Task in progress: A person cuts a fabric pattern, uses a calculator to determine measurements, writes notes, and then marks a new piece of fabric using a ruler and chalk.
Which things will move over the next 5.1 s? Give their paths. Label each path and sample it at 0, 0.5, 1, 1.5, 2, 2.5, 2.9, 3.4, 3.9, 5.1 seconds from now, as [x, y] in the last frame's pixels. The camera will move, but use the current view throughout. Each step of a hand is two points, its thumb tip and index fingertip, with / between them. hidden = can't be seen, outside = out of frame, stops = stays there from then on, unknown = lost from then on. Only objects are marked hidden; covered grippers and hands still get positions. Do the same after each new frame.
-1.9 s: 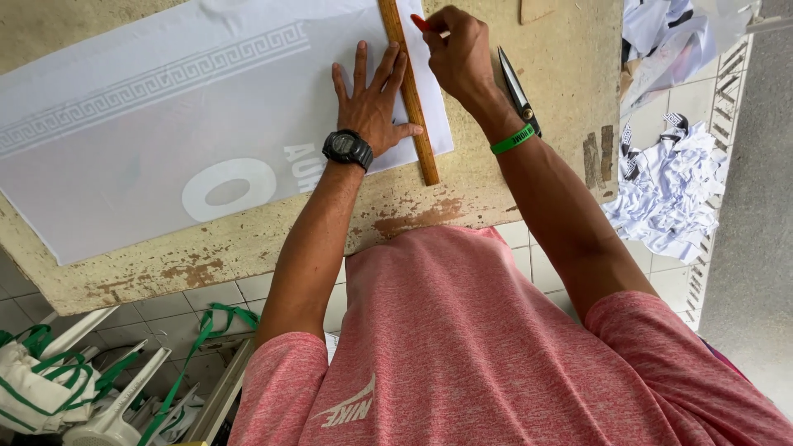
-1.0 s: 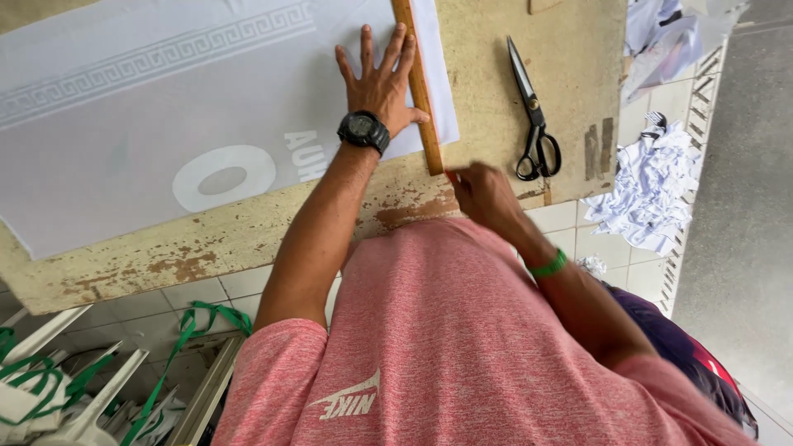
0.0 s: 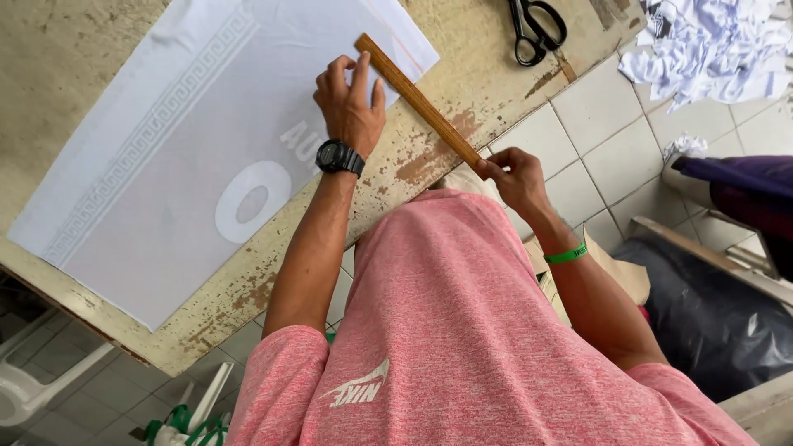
wooden ruler: [424, 107] [436, 115] [439, 113] [439, 113] [438, 110] [438, 116] [440, 111] [431, 104] [270, 14] [263, 19]
red tailor's chalk: hidden hidden [541, 158] [519, 102] [404, 32] [377, 46] hidden hidden hidden hidden
left hand: [378, 81]/[367, 54] [410, 89]/[392, 58] [415, 90]/[395, 58] [415, 90]/[393, 59] [415, 85]/[393, 57] [420, 91]/[394, 57] [420, 90]/[394, 63] [364, 62]/[354, 47] [206, 86]/[196, 89] [221, 94]/[190, 94]
right hand: [479, 162]/[485, 167] [487, 172]/[492, 181] [525, 166]/[527, 157] [519, 109]/[505, 98] [415, 34]/[406, 22] [375, 45]/[380, 35] [490, 56]/[504, 52] [516, 158]/[509, 160] outside outside

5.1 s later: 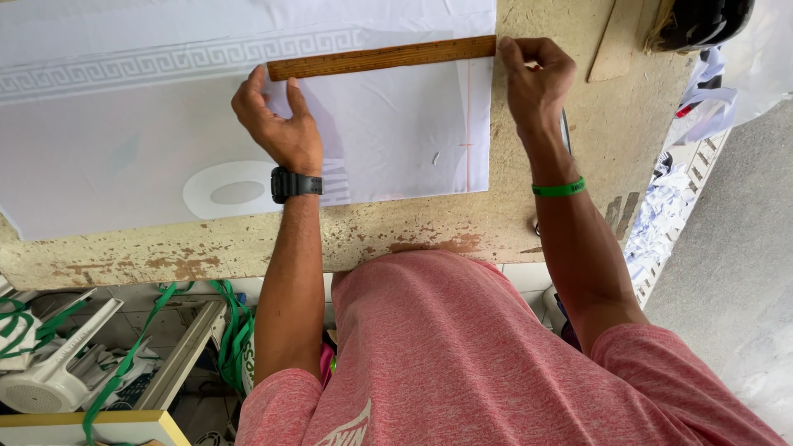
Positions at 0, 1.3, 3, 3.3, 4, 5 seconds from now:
wooden ruler: [382, 58] [382, 55] [382, 55] [387, 54] [395, 43] [397, 31]
red tailor's chalk: hidden [516, 63] [485, 30] [479, 36] [465, 52] [503, 71]
left hand: [287, 83]/[258, 69] [424, 108]/[400, 61] [426, 109]/[400, 60] [411, 86]/[404, 59] [456, 20]/[440, 3] [458, 18]/outside
right hand: [505, 41]/[505, 46] [525, 74]/[524, 46] [514, 29]/[485, 25] outside/[646, 37] [463, 63]/[469, 45] [500, 72]/[501, 66]

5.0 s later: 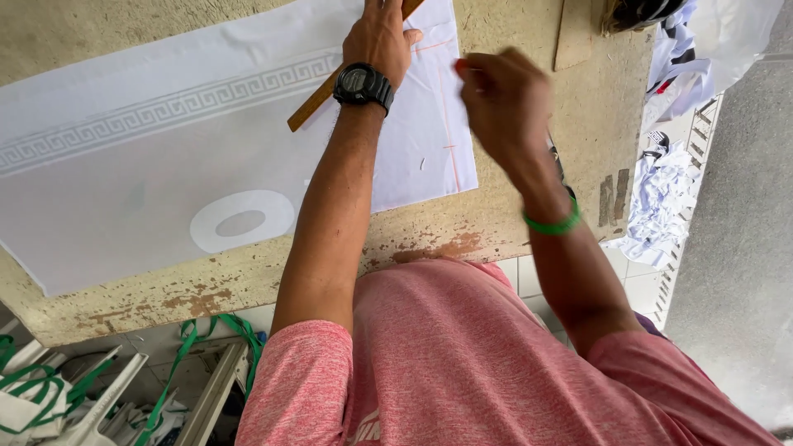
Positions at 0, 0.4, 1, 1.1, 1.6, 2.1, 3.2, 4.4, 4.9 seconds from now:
wooden ruler: [365, 52] [330, 90] [299, 150] [297, 152] [327, 67] [320, 67] [325, 65] hidden hidden
red tailor's chalk: [461, 67] [449, 173] [425, 207] [422, 212] [405, 235] [394, 229] [481, 190] [348, 168] [290, 91]
left hand: [419, 31]/outside [287, 39]/[274, 35] [283, 133]/[234, 94] [310, 154]/[313, 137] [319, 70]/[331, 48] [323, 72]/[323, 57] [318, 66]/[305, 60] unknown
right hand: [458, 68]/[458, 62] [459, 183]/[451, 179] [388, 169]/[388, 177] [394, 157]/[394, 166] [399, 245]/[396, 228] [400, 237]/[402, 230] [471, 200]/[475, 195] [355, 182]/[354, 164] [302, 106]/[288, 83]

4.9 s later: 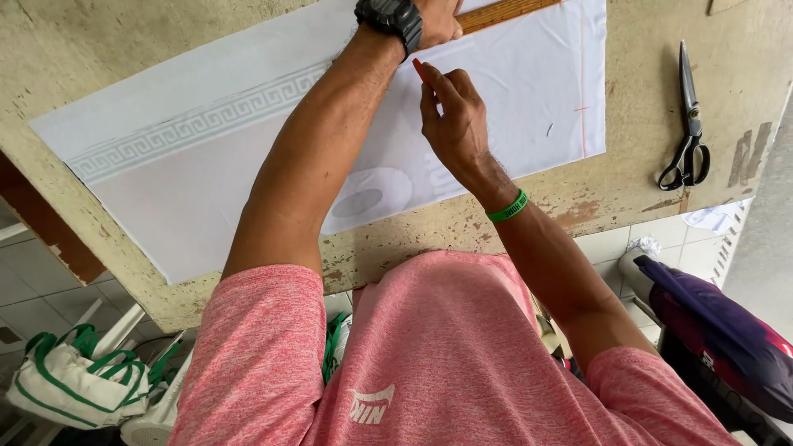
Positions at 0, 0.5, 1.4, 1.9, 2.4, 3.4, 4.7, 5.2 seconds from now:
wooden ruler: hidden hidden [386, 61] [397, 58] [396, 62] [377, 48] [541, 84] [544, 83]
red tailor's chalk: [420, 69] [415, 68] [499, 192] [480, 125] [404, 31] [587, 245] [668, 201] [664, 186]
right hand: [429, 86]/[422, 61] [422, 83]/[416, 65] [496, 196]/[493, 186] [490, 139]/[489, 133] [413, 45]/[408, 26] [603, 252]/[593, 244] [681, 205]/[671, 195] [680, 192]/[667, 180]

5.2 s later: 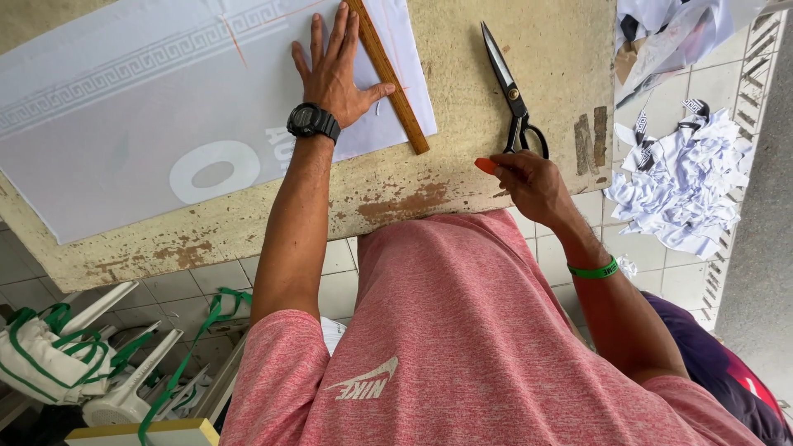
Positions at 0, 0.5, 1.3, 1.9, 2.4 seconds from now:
wooden ruler: [385, 68] [383, 64] [390, 67] [367, 63] outside
red tailor's chalk: [486, 165] [381, 15] [416, 111] hidden hidden
left hand: [397, 87]/[353, 14] [397, 90]/[356, 12] [397, 93]/[361, 16] [389, 87]/[363, 56] [377, 102]/[368, 82]
right hand: [497, 170]/[490, 159] [393, 22]/[393, 22] [410, 104]/[413, 115] [413, 148]/[428, 146] [483, 6]/[486, 2]

